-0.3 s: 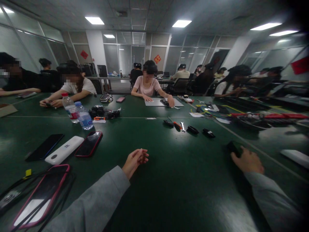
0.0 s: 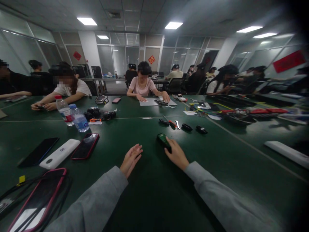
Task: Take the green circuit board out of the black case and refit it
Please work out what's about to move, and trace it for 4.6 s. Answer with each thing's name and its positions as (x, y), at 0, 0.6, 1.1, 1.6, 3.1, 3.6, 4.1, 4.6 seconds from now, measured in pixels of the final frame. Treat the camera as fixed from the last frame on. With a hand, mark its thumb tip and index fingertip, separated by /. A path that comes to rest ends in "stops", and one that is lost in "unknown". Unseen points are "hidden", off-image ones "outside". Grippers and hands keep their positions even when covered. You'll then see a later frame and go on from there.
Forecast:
green circuit board: (164, 140) (138, 154) (139, 156) hidden (143, 153) (142, 153) stops
black case: (163, 142) (139, 153) (142, 155) (149, 150) (155, 145) (156, 142) (152, 148) (151, 146)
right hand: (167, 148)/(167, 136) (147, 155)/(148, 148) (147, 155)/(143, 150) (147, 156)/(151, 144) (160, 143)/(158, 141) (161, 142)/(157, 142) (157, 146)/(154, 145) (144, 165)/(142, 153)

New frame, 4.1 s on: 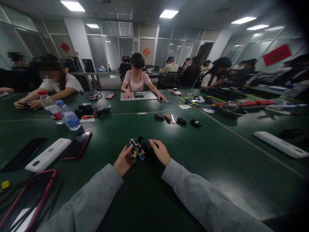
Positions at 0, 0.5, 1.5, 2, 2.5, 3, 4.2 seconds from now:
green circuit board: (136, 150) (134, 150) (139, 146) (149, 141) (141, 150) (157, 138) (229, 132)
left hand: (133, 146)/(136, 143) (133, 147)/(134, 145) (135, 151)/(135, 146) (138, 152)/(136, 145) (121, 145)/(119, 142) (122, 145)/(120, 142) (123, 145)/(122, 142)
right hand: (151, 142)/(149, 141) (137, 162)/(135, 150) (145, 150)/(143, 143) (147, 147)/(149, 137) (142, 159)/(142, 146) (153, 141)/(158, 132) (222, 133)/(239, 132)

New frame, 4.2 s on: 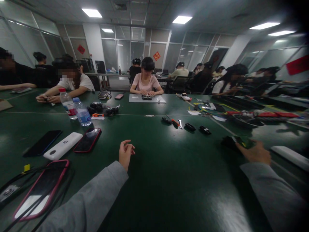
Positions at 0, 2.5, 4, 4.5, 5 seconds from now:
black case: (232, 144) (232, 144) (229, 142) (228, 142) (198, 142)
right hand: (235, 144)/(254, 144) (235, 141)/(244, 135) (232, 140)/(238, 138) (233, 143)/(237, 138) unknown

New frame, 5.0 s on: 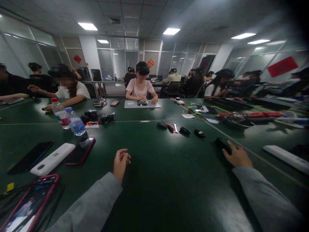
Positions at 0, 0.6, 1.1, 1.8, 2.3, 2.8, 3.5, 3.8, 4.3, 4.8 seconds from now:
green circuit board: hidden (144, 148) (136, 155) hidden hidden hidden (136, 154) (134, 152) (135, 152) (137, 154)
black case: (194, 147) (144, 150) (136, 155) (142, 155) (141, 157) (142, 157) (154, 147) (148, 151) stops
left hand: (128, 153)/(127, 151) (135, 154)/(133, 147) (133, 155)/(131, 147) (136, 157)/(136, 149) (139, 160)/(139, 152) (138, 158)/(137, 150) (133, 153)/(133, 148) (131, 152)/(133, 149) (131, 151)/(133, 149) (132, 154)/(135, 148)

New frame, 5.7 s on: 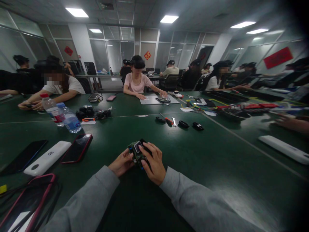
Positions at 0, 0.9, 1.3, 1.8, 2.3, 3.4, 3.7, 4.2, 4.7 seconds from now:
right hand: (144, 161)/(141, 147) (144, 163)/(141, 149) (146, 163)/(146, 147) (143, 165)/(142, 149) stops

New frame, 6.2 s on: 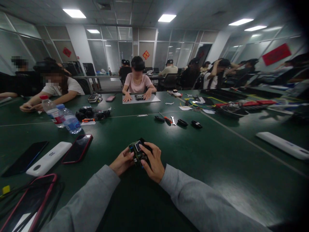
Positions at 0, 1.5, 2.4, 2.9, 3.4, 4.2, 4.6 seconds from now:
green circuit board: (138, 152) (137, 151) (139, 152) (139, 153) (146, 142) (150, 140) (207, 133)
black case: (144, 142) (144, 142) (144, 142) (144, 142) (144, 142) (146, 148) (204, 141)
left hand: (134, 153)/(136, 146) (133, 151)/(134, 145) (131, 152)/(133, 147) (131, 152)/(133, 149) (126, 146)/(131, 143) (126, 145)/(132, 144) (128, 147)/(133, 146)
right hand: (143, 161)/(141, 147) (137, 166)/(140, 148) (144, 151)/(138, 149) (137, 161)/(139, 152) (142, 147)/(145, 134) (149, 145)/(150, 134) (204, 136)/(209, 129)

